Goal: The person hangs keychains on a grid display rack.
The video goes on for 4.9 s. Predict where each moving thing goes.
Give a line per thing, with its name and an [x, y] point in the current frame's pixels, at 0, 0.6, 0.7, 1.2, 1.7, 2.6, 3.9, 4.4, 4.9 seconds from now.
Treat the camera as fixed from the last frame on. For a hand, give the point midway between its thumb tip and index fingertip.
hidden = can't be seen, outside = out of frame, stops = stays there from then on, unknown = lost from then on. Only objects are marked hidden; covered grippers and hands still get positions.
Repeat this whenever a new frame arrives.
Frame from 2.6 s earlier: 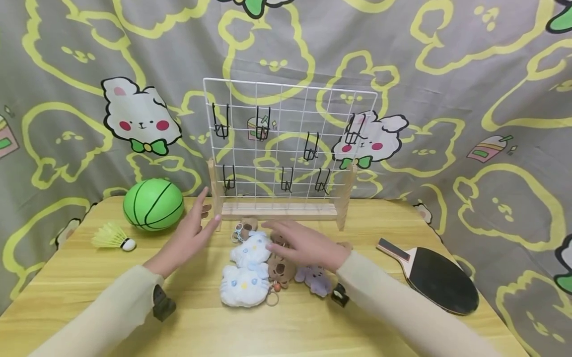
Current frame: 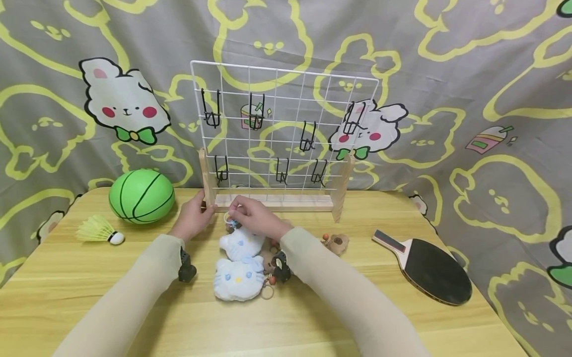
white plush cat keychain: [242, 243] [226, 223] [223, 216] [212, 185] [205, 162] [211, 165] [214, 162] stops
right hand: [228, 215] [225, 191] [222, 183] [215, 139] [209, 117] [212, 127] [238, 206] [243, 259] [241, 267]

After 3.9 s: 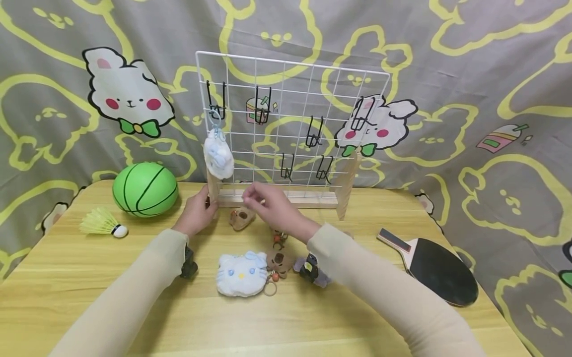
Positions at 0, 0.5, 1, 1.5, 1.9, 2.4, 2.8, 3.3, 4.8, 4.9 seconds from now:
white plush cat keychain: [241, 275] [241, 275] [236, 282] [231, 286] [231, 286] [231, 286] [232, 285] [234, 275] [255, 159] [255, 159]
right hand: [242, 202] [247, 255] [244, 263] [232, 265] [237, 265] [238, 263] [238, 248] [239, 236] [270, 111] [270, 111]

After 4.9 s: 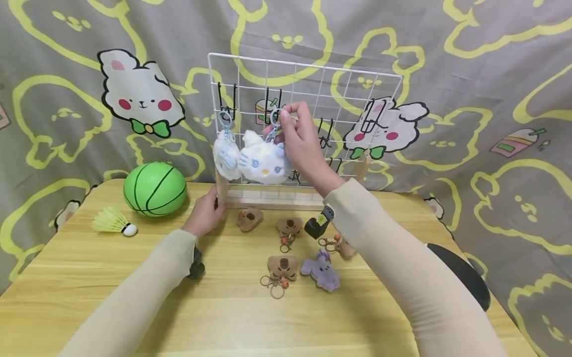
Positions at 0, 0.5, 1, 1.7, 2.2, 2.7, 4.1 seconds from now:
right hand: [280, 113] [277, 122] [278, 132] [289, 144] [294, 168] [285, 235] [275, 295]

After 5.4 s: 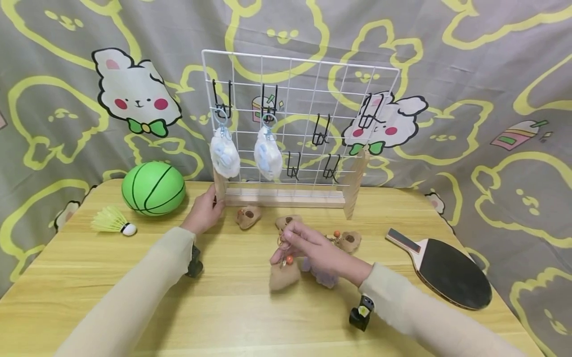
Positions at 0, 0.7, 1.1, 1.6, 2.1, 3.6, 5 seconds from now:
brown plush capybara keychain: [284, 276] [326, 214] [336, 188] [325, 177] [322, 179] [311, 163] [311, 163]
right hand: [284, 241] [333, 175] [343, 149] [335, 136] [328, 141] [308, 193] [285, 234]

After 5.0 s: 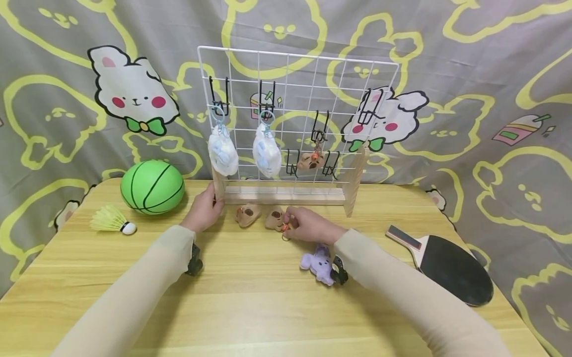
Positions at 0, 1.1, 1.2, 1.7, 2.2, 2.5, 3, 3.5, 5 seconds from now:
brown plush capybara keychain: [277, 219] [272, 218] [273, 218] [278, 225] [288, 233] [297, 224] [314, 203] [341, 171] [360, 154]
right hand: [285, 232] [285, 231] [286, 231] [291, 231] [300, 225] [307, 214] [328, 191] [361, 158] [381, 132]

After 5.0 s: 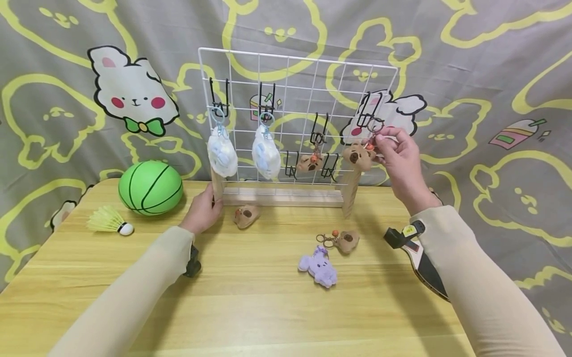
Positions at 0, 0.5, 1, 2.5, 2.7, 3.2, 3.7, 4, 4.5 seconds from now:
right hand: [380, 134] [375, 141] [369, 159] [320, 253] [321, 254] [321, 256] [324, 255] [324, 249] [321, 237]

